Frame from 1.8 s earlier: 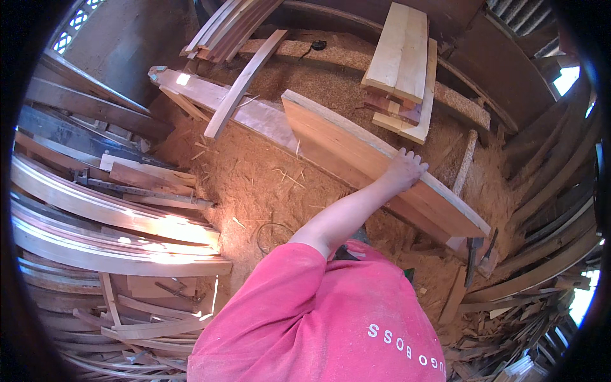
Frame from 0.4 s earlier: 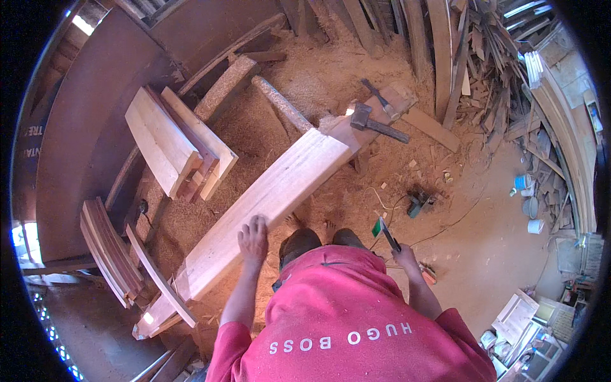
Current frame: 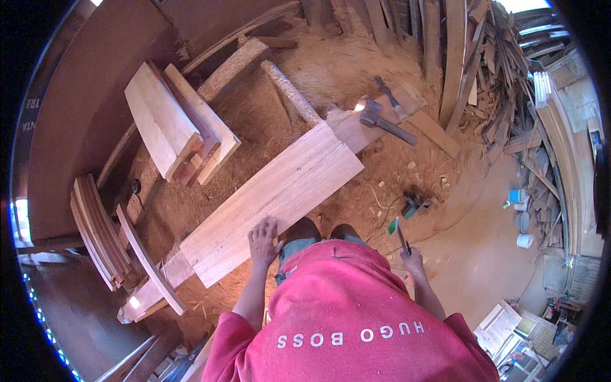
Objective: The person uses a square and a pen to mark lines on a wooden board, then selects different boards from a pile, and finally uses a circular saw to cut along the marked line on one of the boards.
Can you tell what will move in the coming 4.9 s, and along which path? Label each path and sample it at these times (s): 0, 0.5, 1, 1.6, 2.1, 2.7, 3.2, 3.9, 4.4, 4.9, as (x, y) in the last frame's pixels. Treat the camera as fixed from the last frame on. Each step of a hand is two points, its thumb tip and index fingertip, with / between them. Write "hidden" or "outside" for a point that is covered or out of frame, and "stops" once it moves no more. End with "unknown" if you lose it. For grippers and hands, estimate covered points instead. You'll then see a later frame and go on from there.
wide pinkish wooden board: (272, 202) (277, 202) (282, 192) (282, 200) stops
try square with green handle: (398, 231) (422, 207) (416, 137) (379, 92) (468, 228) (359, 314) (503, 277) (546, 225) (581, 158) (574, 141)
heavy short-handled hammer: (384, 122) (384, 122) (384, 122) (384, 122) (386, 130) (396, 113) (459, 181) (513, 160) (518, 165) (542, 148)
wood chisel: (390, 96) (390, 96) (390, 96) (392, 95) (395, 219) (379, 319) (500, 275) (544, 222) (578, 164) (573, 147)
left hand: (279, 237)/(275, 222) (207, 260)/(199, 268) (209, 248)/(201, 256) (346, 177)/(340, 164) (382, 144)/(393, 127) (398, 137)/(401, 124) (462, 194)/(454, 184) (518, 167)/(512, 159) (525, 168)/(518, 168) (549, 146)/(544, 147)
right hand: (402, 253)/(405, 255) (412, 231)/(416, 238) (414, 162)/(422, 165) (387, 116)/(394, 108) (440, 242)/(443, 248) (351, 290)/(344, 304) (487, 278)/(485, 283) (535, 227)/(535, 232) (574, 166)/(575, 169) (570, 149)/(571, 152)

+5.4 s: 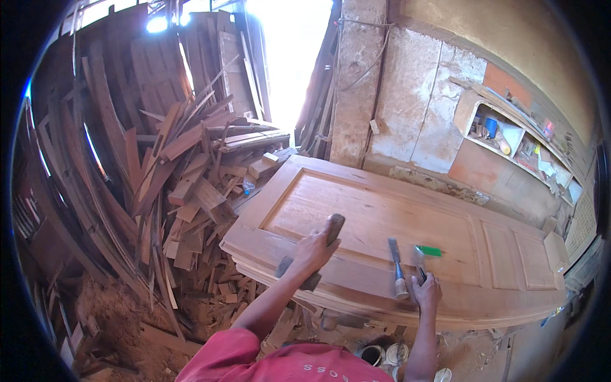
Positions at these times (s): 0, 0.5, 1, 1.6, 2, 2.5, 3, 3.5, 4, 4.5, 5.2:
try square with green handle: (420, 260) (420, 275) (420, 275) hidden hidden hidden hidden hidden hidden hidden hidden
heavy short-handled hammer: (315, 253) (336, 252) (336, 251) (336, 251) hidden hidden hidden hidden hidden hidden hidden
small pen: (422, 274) (435, 278) (354, 341) (258, 381) hidden hidden hidden hidden hidden hidden hidden
left hand: (338, 241)/(326, 220) (358, 237)/(348, 218) outside outside unknown
right hand: (415, 279)/(426, 279) (435, 283)/(440, 279) (371, 323)/(369, 326) outside outside outside outside unknown

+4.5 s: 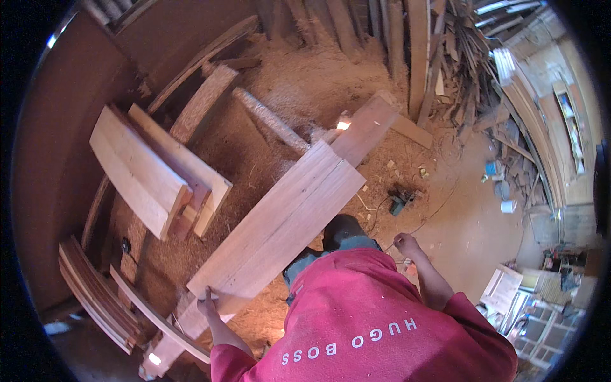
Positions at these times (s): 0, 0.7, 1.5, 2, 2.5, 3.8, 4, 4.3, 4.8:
wide pinkish wooden board: (279, 224) (338, 160) (421, 91) (421, 91) (421, 91) (421, 91) (421, 91) (421, 91) hidden
pale cream wooden board: (138, 170) (138, 170) (128, 169) (131, 172) (211, 181) (316, 184) (300, 191) (334, 169) (330, 169)
left hand: (209, 288)/(206, 294) (260, 245)/(250, 259) (155, 225)/(154, 231) (213, 284)/(206, 283) (195, 259)/(196, 254) (231, 278)/(224, 284) (228, 271)/(210, 285) (252, 252)/(232, 270) (269, 234)/(242, 254)
right hand: (395, 242)/(397, 239) (382, 209)/(383, 208) (295, 191)/(294, 190) (176, 186)/(192, 180) (321, 172)/(315, 173) (379, 116)/(382, 115) (393, 144)/(395, 141) (388, 139)/(395, 129) (392, 118)/(398, 104)

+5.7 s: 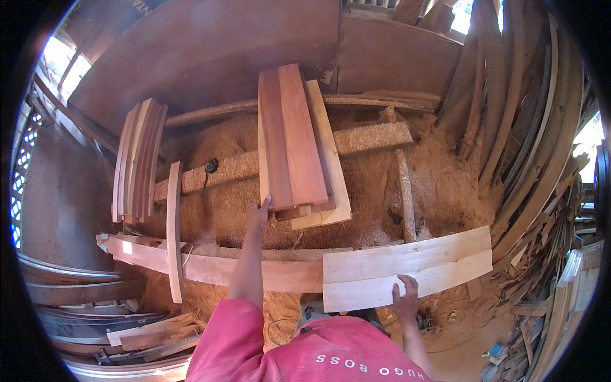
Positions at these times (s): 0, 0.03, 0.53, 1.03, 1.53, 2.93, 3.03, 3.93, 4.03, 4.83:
two-tone reddish-brown board: (291, 138) (294, 140) (310, 202) (402, 247) (397, 270) (402, 324) (402, 323) (378, 312) (376, 310) (385, 274)
left hand: (268, 197)/(268, 205) (270, 201)/(270, 208) (332, 300)/(324, 295) (330, 203)/(345, 210) (336, 204)/(355, 205) (199, 342)/(203, 356) (205, 344)/(207, 359) (287, 292)/(296, 279) (293, 299)/(304, 285) (332, 307)/(341, 307)
right hand: (395, 287)/(399, 277) (390, 285)/(394, 275) (337, 291)/(343, 270) (453, 326)/(464, 302) (458, 357)/(467, 330) (492, 300)/(505, 290) (491, 299)/(504, 289) (470, 305)/(482, 289) (471, 304)/(483, 286) (477, 247)/(477, 253)

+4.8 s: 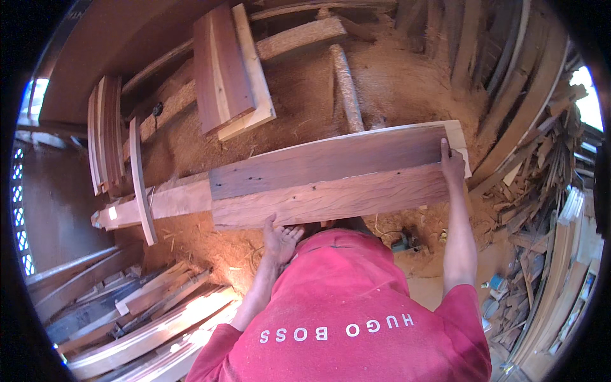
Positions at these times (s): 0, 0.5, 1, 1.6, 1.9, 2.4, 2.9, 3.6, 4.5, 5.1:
two-tone reddish-brown board: (334, 179) (322, 181) (335, 178) (355, 166) (359, 163) (368, 169) (411, 162) stops
reddish board with pale centre stripe: (221, 69) (221, 69) (221, 69) (221, 69) (221, 69) (221, 69) (217, 67) (240, 94) (317, 174) (339, 161)
left hand: (268, 216)/(285, 218) (198, 198)/(206, 203) (211, 184)/(215, 194) (242, 177)/(238, 186) (252, 175)/(248, 180) (257, 174)/(253, 180) (210, 125)/(216, 130) (268, 169)/(275, 173) (228, 186)/(234, 188) (229, 206)/(234, 212)
right hand: (443, 142)/(448, 153) (456, 186)/(457, 184) (433, 207)/(435, 207) (435, 178)/(438, 179) (442, 173)/(439, 176) (454, 183)/(449, 185) (424, 230)/(426, 228) (303, 149)/(303, 150) (424, 212)/(419, 214) (476, 143)/(474, 142)

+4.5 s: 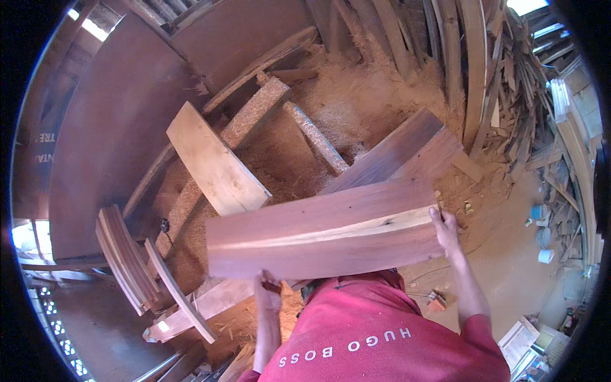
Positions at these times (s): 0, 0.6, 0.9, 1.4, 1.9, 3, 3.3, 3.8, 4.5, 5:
reddish board with pale centre stripe: (325, 234) (340, 208) (346, 206) (372, 190) (358, 207) (393, 179) (393, 179) (393, 179) (393, 179) hidden
light yellow wooden board: (216, 164) (216, 164) (216, 164) (216, 164) (216, 164) (268, 187) (277, 195) (274, 208) (345, 190) (348, 186)
left hand: (258, 271)/(264, 270) (267, 286)/(273, 289) (245, 272)/(246, 279) (287, 257)/(275, 262) (254, 250)/(254, 254) (272, 240)/(278, 239) (218, 215)/(189, 199) (209, 229)/(204, 210) (319, 196)/(307, 195) (252, 248)/(238, 253)
right hand: (431, 211)/(428, 214) (445, 122)/(444, 121) (421, 164)/(426, 158) (444, 138)/(450, 136) (439, 153)/(448, 143) (315, 233)/(324, 221) (327, 266)/(339, 241) (361, 250)/(371, 220) (437, 142)/(437, 132) (456, 142)/(457, 143)

